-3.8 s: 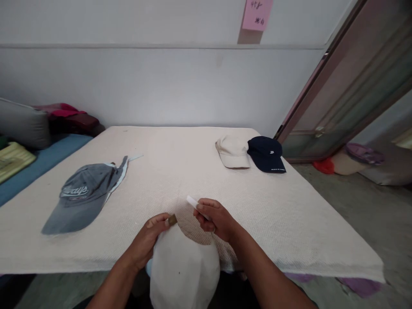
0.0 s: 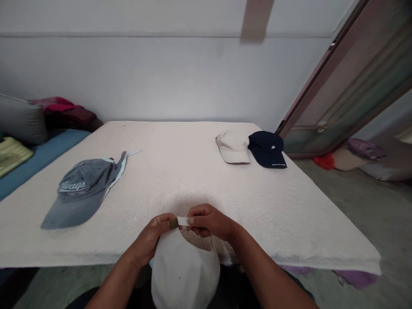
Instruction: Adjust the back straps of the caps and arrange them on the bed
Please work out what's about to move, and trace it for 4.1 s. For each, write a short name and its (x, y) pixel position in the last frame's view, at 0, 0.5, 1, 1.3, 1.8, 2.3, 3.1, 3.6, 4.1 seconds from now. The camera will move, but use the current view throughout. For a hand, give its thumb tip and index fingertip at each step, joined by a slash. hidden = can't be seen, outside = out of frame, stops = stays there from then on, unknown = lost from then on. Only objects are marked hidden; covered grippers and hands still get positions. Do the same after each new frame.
left hand: (177, 223)/(177, 226) (180, 227)/(178, 232) (183, 227)/(182, 231) (185, 228)/(185, 233) (183, 224)/(183, 229) (182, 226)/(188, 225) (181, 229)/(180, 226) stops
right hand: (188, 223)/(191, 228) (189, 227)/(191, 230) (188, 228)/(190, 230) (188, 228)/(189, 231) (186, 226)/(186, 224) (186, 219)/(179, 219) (188, 225)/(190, 230) (194, 225)/(197, 229) (190, 225)/(193, 226)

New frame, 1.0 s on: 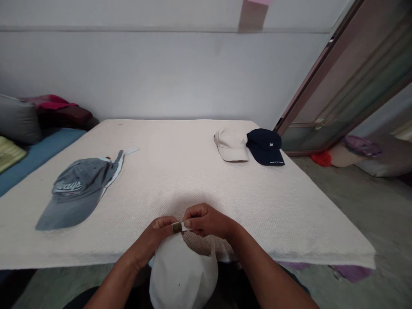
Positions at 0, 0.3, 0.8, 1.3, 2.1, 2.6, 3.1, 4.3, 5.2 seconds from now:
white CK baseball cap: (183, 273) (184, 274) (184, 271) (184, 272) (184, 271) (186, 271) (188, 271) (191, 273) (192, 267)
left hand: (180, 226)/(179, 230) (183, 227)/(182, 232) (181, 223)/(180, 228) (180, 225)/(186, 224) (178, 228)/(177, 224) (175, 227)/(175, 220) (178, 228)/(177, 222) (178, 233)/(177, 222) (177, 219)/(177, 227)
right hand: (185, 226)/(187, 229) (186, 227)/(187, 230) (184, 225)/(184, 223) (184, 218)/(176, 218) (185, 224)/(188, 229) (191, 224)/(194, 228) (188, 224)/(190, 225) (185, 229)/(190, 230) (189, 220)/(195, 224)

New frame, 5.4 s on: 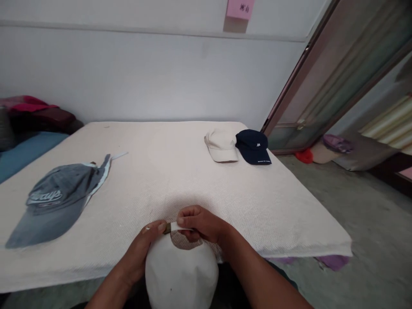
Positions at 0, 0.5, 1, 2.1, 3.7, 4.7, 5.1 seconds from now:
white CK baseball cap: (182, 273) (166, 261) (188, 234) (161, 169) (193, 147) stops
gray 'Always' baseball cap: (57, 200) (57, 200) (57, 200) (57, 200) (57, 200) (66, 189) (22, 200)
left hand: (167, 224)/(165, 233) (138, 211)/(141, 217) (160, 215)/(168, 209) (130, 192)/(142, 187) (30, 252)/(19, 255) (66, 209)/(60, 211) (55, 214)/(37, 213)
right hand: (179, 224)/(187, 228) (177, 219)/(184, 225) (206, 181)/(203, 186) (188, 185)/(184, 180) unknown

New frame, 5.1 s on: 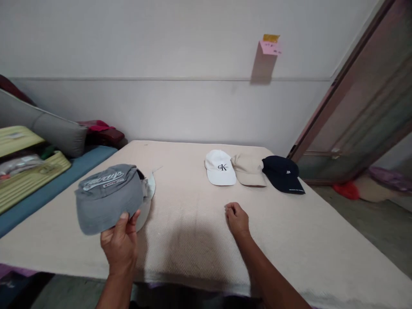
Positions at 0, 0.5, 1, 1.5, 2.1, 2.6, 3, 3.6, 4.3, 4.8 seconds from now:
gray 'Always' baseball cap: (109, 196) (184, 223) (227, 241) (217, 274) (213, 289) (212, 301) (212, 304) (215, 308) stops
left hand: (130, 210)/(120, 207) (205, 260)/(203, 254) (228, 286)/(228, 275) (192, 242)/(206, 246) (189, 253)/(193, 250) (191, 251)/(195, 247) (196, 255)/(198, 253) (207, 257)/(207, 255) (210, 257)/(209, 257) (206, 249)/(205, 253)
right hand: (229, 208)/(227, 208) (231, 218)/(217, 227) (256, 217)/(248, 209) (244, 273)/(229, 253) (236, 235)/(230, 237) (227, 241)/(220, 252) (229, 223)/(220, 229) (213, 245)/(217, 251) (211, 258)/(213, 255) (218, 231)/(213, 244)

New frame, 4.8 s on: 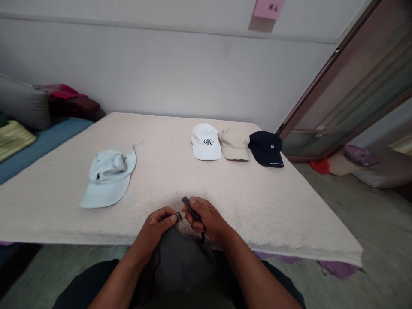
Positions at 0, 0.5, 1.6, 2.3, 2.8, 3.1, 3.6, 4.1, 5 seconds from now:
gray 'Always' baseball cap: (183, 260) (182, 259) (181, 262) (185, 261) (186, 266) (187, 266) (184, 263) (185, 268) (188, 273)
left hand: (178, 215)/(178, 218) (177, 216)/(177, 217) (177, 219)/(177, 219) (180, 219)/(180, 221) (182, 222)/(181, 224) (184, 220)/(180, 225) (180, 223)/(178, 224) (183, 233)/(184, 226) (188, 233)/(187, 233)
right hand: (190, 199)/(186, 211) (184, 213)/(187, 218) (182, 220)/(186, 224) (182, 216)/(178, 215) (183, 227)/(183, 222) (185, 223)/(187, 221) (185, 218)/(185, 217) (187, 223)/(185, 220) (189, 233)/(185, 228)

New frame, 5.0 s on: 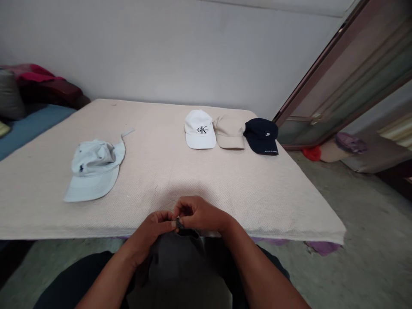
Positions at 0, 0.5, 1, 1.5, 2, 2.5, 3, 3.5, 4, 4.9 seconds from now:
left hand: (179, 224)/(178, 223) (180, 224)/(180, 222) (180, 223)/(179, 222) (179, 218)/(171, 217) (178, 221)/(175, 222) (176, 223)/(171, 225) (177, 224)/(172, 225) (176, 226)/(172, 227) (176, 225)/(171, 225) (177, 221)/(173, 221)

